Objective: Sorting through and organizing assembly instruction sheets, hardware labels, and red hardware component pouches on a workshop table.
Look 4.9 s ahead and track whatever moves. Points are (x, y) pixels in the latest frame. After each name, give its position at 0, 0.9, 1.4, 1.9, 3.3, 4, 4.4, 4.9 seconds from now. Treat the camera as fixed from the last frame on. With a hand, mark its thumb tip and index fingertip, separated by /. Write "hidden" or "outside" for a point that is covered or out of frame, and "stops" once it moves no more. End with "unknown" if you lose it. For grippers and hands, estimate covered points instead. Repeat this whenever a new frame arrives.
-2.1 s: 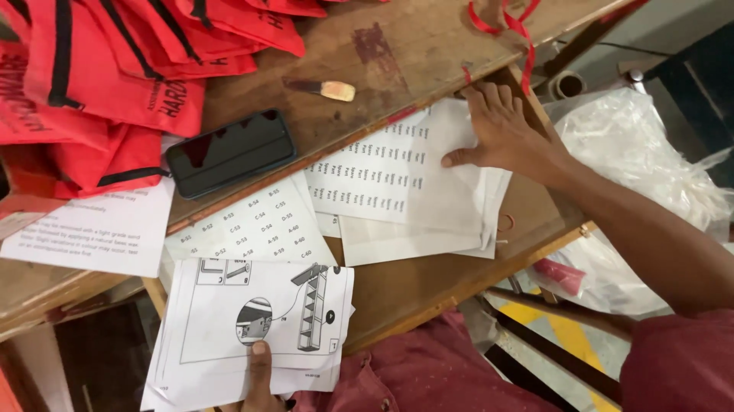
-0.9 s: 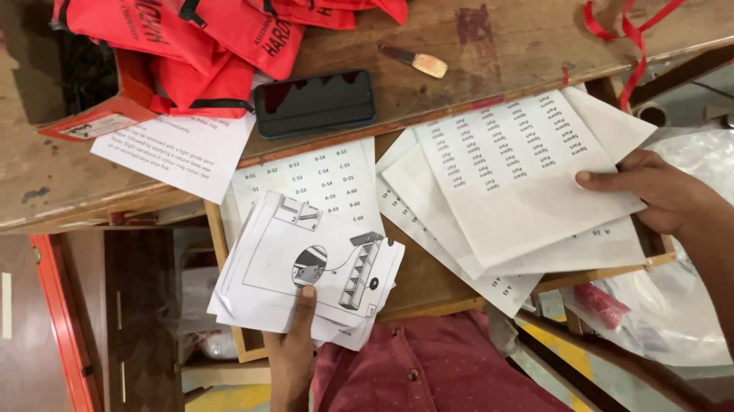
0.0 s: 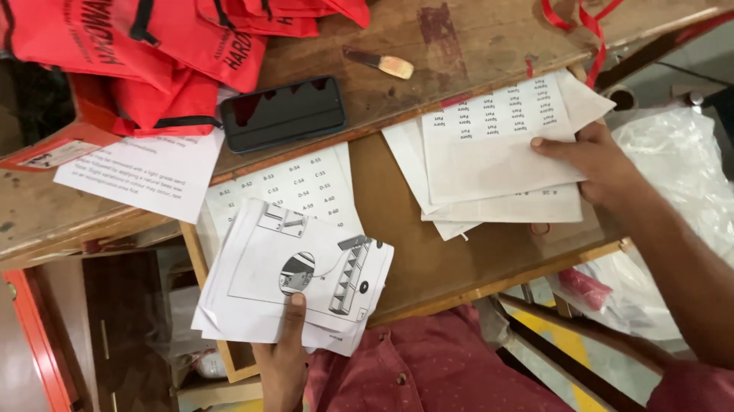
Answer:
illustrated assembly instruction sheets: (297, 278) (323, 257) (470, 154) (495, 154) (484, 130) hidden hidden hidden
stack of white Spare Part label sheets: (499, 154) (503, 171) (448, 217) (448, 217) (448, 217) hidden hidden hidden
small blank white paper: hidden hidden (393, 258) (367, 253) (413, 161) hidden hidden hidden
wide wooden drawer: (413, 252) (413, 252) (413, 252) (413, 252) (369, 236) hidden hidden hidden
small wooden drawer: (92, 243) (92, 243) (92, 243) (92, 243) (92, 243) (92, 243) (103, 255) (115, 274)
left hand: (298, 299)/(294, 285) (315, 281)/(308, 265) (360, 260)/(362, 255) (341, 270)/(328, 240) (294, 353)/(310, 326) (203, 242)/(153, 233) (119, 243)/(80, 253) (128, 314)/(132, 315)
right hand: (538, 144)/(540, 125) (554, 177)/(556, 154) (528, 194)/(520, 185) (548, 172)/(549, 182) (499, 271)/(485, 208) (444, 168)/(431, 124) (470, 158)/(463, 128) unknown

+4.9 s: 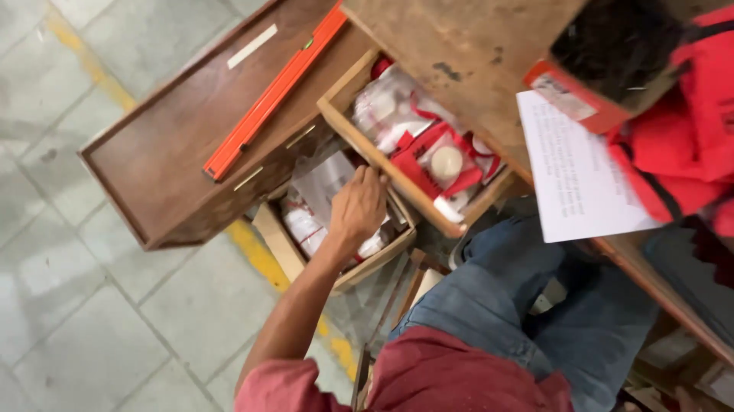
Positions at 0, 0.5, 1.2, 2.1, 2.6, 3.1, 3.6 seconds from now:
small wooden drawer: (413, 143) (394, 148) (372, 171) (372, 171) (372, 171) (372, 171) (375, 138)
bundle of clear plastic bags: (390, 105) (390, 105) (359, 126) (353, 141) (360, 139) (351, 138) (370, 106)
coiled red ribbon: (484, 154) (484, 154) (438, 158) (445, 157) (441, 177) (437, 147) (433, 148)
left hand: (385, 178)/(379, 175) (357, 191)/(342, 175) (419, 173)/(423, 153) (415, 168)/(430, 152) (416, 181)/(433, 146) (415, 154)/(422, 131) (365, 189)/(319, 165)

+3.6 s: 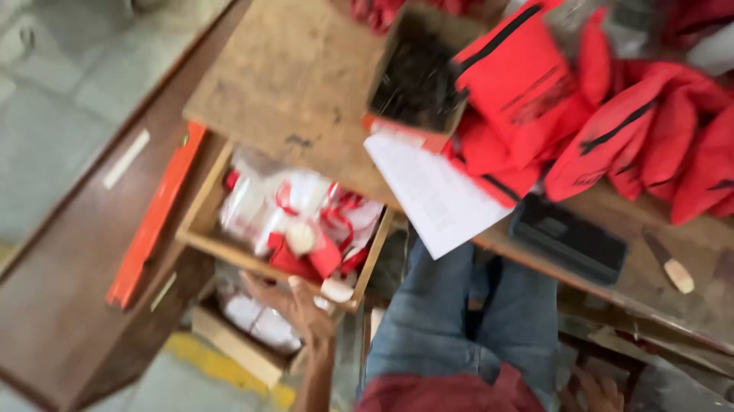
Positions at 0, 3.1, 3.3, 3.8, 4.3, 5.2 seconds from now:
left hand: (292, 276)/(242, 272) (628, 189)/(687, 177) outside outside outside outside
right hand: (560, 386)/(571, 362) outside outside outside outside outside

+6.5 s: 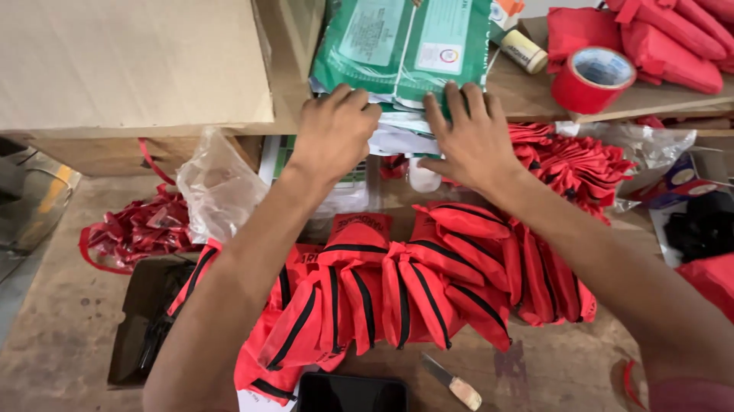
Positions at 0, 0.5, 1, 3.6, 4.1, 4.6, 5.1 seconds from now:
green copier paper packet: (404, 48) (392, 45) (384, 29) hidden (406, 59) (443, 87) (443, 87)
green copier paper packet: (401, 119) (391, 102) (388, 50) hidden (379, 111) (422, 118) (422, 118)
left hand: (359, 129)/(365, 124) (365, 105)/(366, 97) (360, 153)/(376, 131) (395, 90)/(416, 75) (384, 171)/(404, 156) (325, 328)/(330, 312) outside
right hand: (428, 164)/(430, 90) (406, 125)/(422, 96) (436, 66)/(442, 27) unknown

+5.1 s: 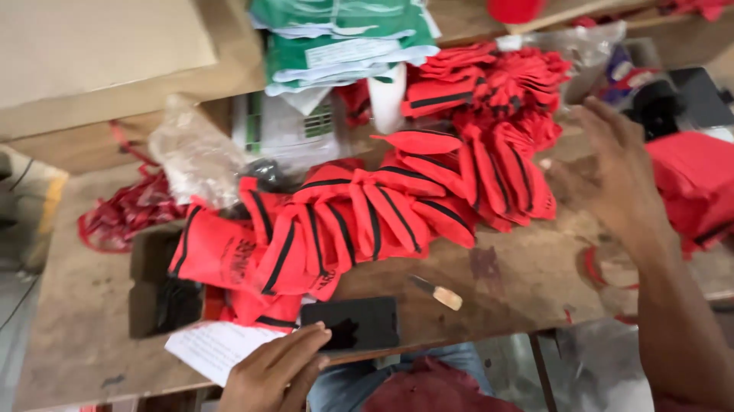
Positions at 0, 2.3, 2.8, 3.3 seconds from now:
left hand: (323, 361)/(321, 334) outside/(207, 400) outside/(223, 410) (186, 409)/(190, 399)

